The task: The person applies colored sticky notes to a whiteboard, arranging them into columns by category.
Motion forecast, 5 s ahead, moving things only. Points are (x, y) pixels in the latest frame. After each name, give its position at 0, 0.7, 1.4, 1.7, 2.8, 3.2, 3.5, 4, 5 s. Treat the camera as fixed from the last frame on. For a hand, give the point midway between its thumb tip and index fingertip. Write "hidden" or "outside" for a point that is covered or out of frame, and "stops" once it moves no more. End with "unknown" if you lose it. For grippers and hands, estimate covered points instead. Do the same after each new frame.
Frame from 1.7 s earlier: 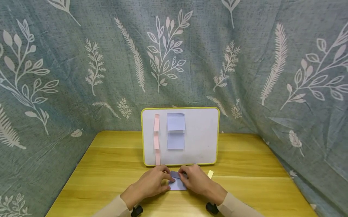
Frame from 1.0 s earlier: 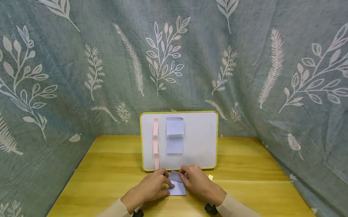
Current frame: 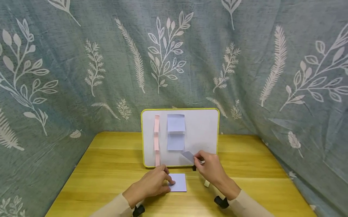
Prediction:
blue square sticky note: (188, 157) (177, 158) (176, 157) (175, 156) (174, 158) (173, 160) (172, 160) (172, 159) (175, 159)
left hand: (176, 184) (174, 174) (170, 161) (169, 160) (175, 163) stops
right hand: (197, 157) (185, 163) (182, 159) (181, 159) (178, 163) (176, 164) (176, 165) (175, 166) (189, 165)

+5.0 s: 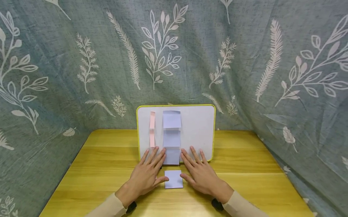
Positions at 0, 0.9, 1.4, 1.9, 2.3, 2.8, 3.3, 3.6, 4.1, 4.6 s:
narrow yellow sticky note: hidden hidden hidden hidden hidden hidden (201, 174) (202, 169) (207, 165) (209, 156)
left hand: (171, 164) (182, 166) (196, 173) (197, 175) (200, 174) (203, 172) (205, 174) (204, 172) (205, 172) (206, 176)
right hand: (185, 162) (205, 162) (206, 176) (204, 176) (203, 177) (206, 173) (205, 172) (208, 165) (214, 159) (218, 153)

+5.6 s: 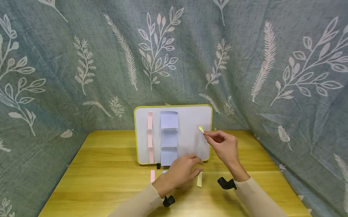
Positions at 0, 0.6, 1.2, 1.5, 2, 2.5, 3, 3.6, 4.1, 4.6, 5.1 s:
narrow yellow sticky note: (202, 130) (197, 121) (190, 118) (188, 117) stops
left hand: (206, 165) (191, 117) (188, 108) (187, 107) (189, 108) (190, 109) (191, 108) (188, 107) (186, 113) (184, 123) (182, 135)
right hand: (208, 134) (202, 127) (195, 124) (193, 123) (192, 122) (192, 122) (191, 123) (193, 126) (197, 132) (201, 138) (203, 147)

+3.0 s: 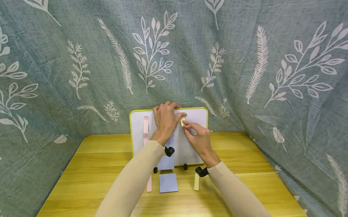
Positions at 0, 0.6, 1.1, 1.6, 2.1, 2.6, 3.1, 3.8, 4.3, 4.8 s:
left hand: (187, 111) (183, 109) (182, 115) (180, 126) (178, 138) (180, 150) (185, 162) (192, 175) (194, 180) (195, 181)
right hand: (187, 126) (189, 128) (193, 134) (197, 141) (200, 149) (199, 157) (198, 166) (197, 178) (198, 181) (198, 182)

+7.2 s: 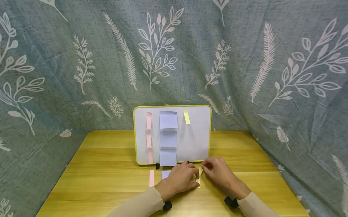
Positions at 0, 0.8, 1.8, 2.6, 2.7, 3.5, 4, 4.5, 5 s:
narrow yellow sticky note: (201, 171) (203, 157) (197, 141) (188, 137) (188, 136) (186, 136) stops
left hand: (202, 179) (201, 181) (202, 180) (195, 169) (194, 167) (189, 148) (186, 127) (187, 121) (189, 119)
right hand: (204, 165) (211, 156) (205, 145) (195, 141) (195, 141) (192, 140) stops

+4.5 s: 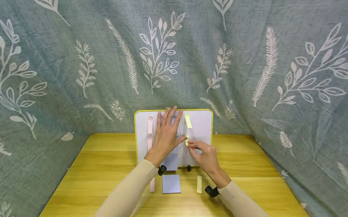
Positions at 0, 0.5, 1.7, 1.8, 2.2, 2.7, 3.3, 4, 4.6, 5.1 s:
left hand: (188, 124) (190, 123) (188, 126) (188, 127) (188, 130) (187, 138) (186, 147) (190, 161) (195, 169) (198, 175)
right hand: (192, 145) (191, 145) (192, 148) (193, 148) (195, 150) (200, 155) (204, 164) (203, 173) (201, 182) (201, 184)

